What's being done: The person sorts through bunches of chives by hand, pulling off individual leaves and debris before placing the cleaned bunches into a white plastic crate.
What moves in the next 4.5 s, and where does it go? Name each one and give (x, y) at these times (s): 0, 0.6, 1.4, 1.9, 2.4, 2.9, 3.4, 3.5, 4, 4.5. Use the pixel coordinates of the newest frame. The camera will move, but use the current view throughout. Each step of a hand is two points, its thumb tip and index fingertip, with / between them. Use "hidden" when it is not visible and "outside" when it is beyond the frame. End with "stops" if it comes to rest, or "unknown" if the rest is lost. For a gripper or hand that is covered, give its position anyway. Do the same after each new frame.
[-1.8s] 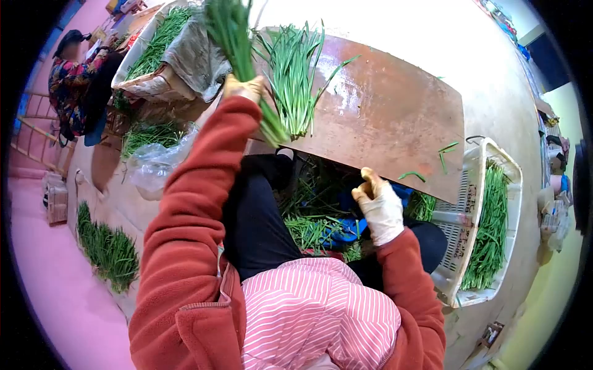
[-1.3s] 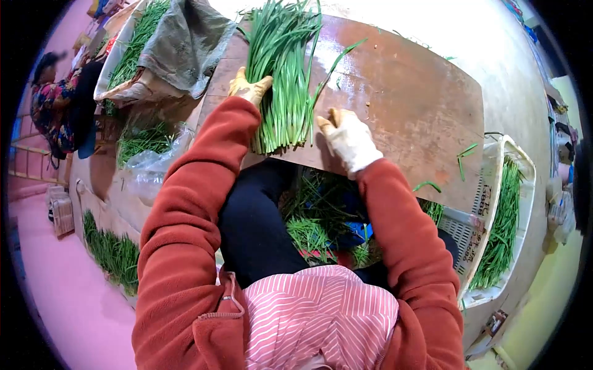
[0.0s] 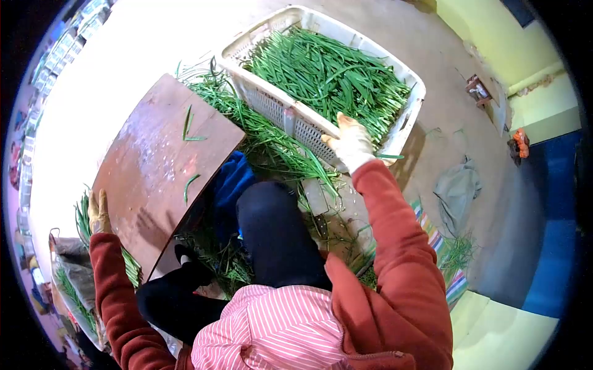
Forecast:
white plastic crate of chives: (322, 88) (325, 98) (317, 87) (310, 79) (298, 74) (296, 74) (300, 74) (302, 74) (311, 85) (311, 85)
bunch of green chives: hidden hidden hidden hidden hidden (276, 56) (281, 45) (286, 36) (288, 47) (275, 27)
left hand: (102, 193)/(93, 190) (247, 117)/(242, 103) (299, 127)/(297, 117) (314, 124)/(299, 118) (313, 107)/(301, 111) (313, 103)/(302, 107) (313, 103)/(301, 107) (313, 104)/(302, 107) (304, 55)/(297, 45) (232, 84)/(231, 73)
right hand: (327, 136)/(344, 114) (331, 134)/(333, 132) (331, 142)/(332, 135) (315, 48)/(321, 43) (264, 46)/(282, 30) (261, 58)/(268, 41) (265, 43)/(271, 35) (272, 32)/(275, 27) (277, 59)/(280, 19) outside

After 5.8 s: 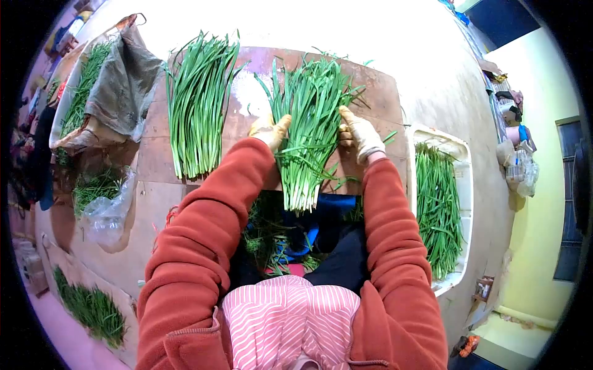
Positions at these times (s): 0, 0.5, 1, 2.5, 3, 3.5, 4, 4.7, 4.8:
bunch of green chives: (310, 129) (320, 131) (401, 54) (176, 235) (156, 254) (153, 276) (155, 298) (150, 311) (151, 315)
left hand: (290, 118)/(269, 117) (328, 127)/(321, 114) (375, 132)/(337, 19) (142, 214)/(136, 187) (108, 256)/(98, 230) (119, 286)/(106, 266) (122, 325)/(113, 321) (116, 357)/(107, 353) (118, 359)/(107, 357)
right hand: (342, 108)/(343, 124) (317, 102)/(308, 109) (340, 95)/(349, 64) (271, 243)/(275, 225) (306, 228)/(309, 216) (248, 241)/(250, 233) (229, 256)/(246, 248) (268, 248)/(267, 247) (277, 237)/(281, 228)

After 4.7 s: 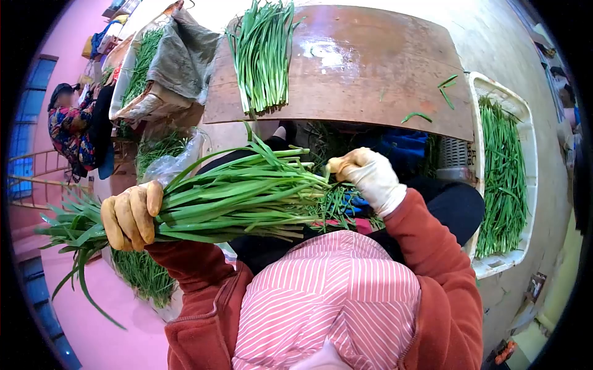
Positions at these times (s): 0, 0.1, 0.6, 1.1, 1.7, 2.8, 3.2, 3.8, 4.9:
bunch of green chives: (190, 205) (191, 208) (199, 207) (195, 198) (195, 204) (199, 206) (195, 205) (198, 204) (205, 209)
left hand: (129, 251)/(122, 247) (130, 253)/(119, 248) (133, 251)/(130, 250) (127, 244)/(119, 245) (129, 253)/(116, 256) (123, 251)/(114, 256) (124, 250)/(113, 258) (125, 251)/(116, 258) (129, 252)/(120, 262)
right hand: (335, 165)/(334, 167) (345, 156)/(349, 152) (348, 143)/(352, 134) (362, 151)/(366, 150) (330, 159)/(338, 161) (323, 185)/(321, 166) (358, 149)/(366, 158) (357, 153)/(362, 152) (312, 155)/(309, 154)

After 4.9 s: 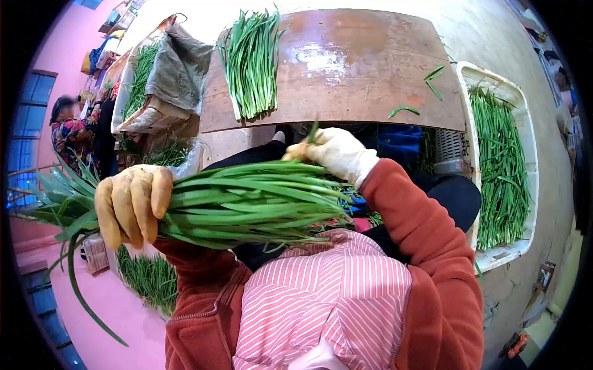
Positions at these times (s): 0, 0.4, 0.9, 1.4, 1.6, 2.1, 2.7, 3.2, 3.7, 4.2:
bunch of green chives: (190, 203) (196, 125) (279, 122) (224, 133) (221, 134) (220, 159) (229, 168) (215, 170) (231, 128) (327, 69)
left hand: (125, 241)/(117, 249) (196, 106)/(201, 102) (274, 92)/(281, 75) (172, 113)/(179, 103) (168, 118)/(173, 107) (158, 138)/(164, 122) (166, 142)/(173, 125) (155, 154)/(159, 133) (159, 111)/(169, 96) (282, 49)/(286, 48)
right hand: (296, 155)/(294, 155) (305, 170)/(311, 81) (270, 158)/(270, 134) (370, 98)/(368, 97) (329, 125)/(339, 129) (362, 137)/(371, 129) (326, 154)/(329, 141) (377, 146)/(385, 127) (423, 109)/(424, 111) (486, 166)/(484, 167)

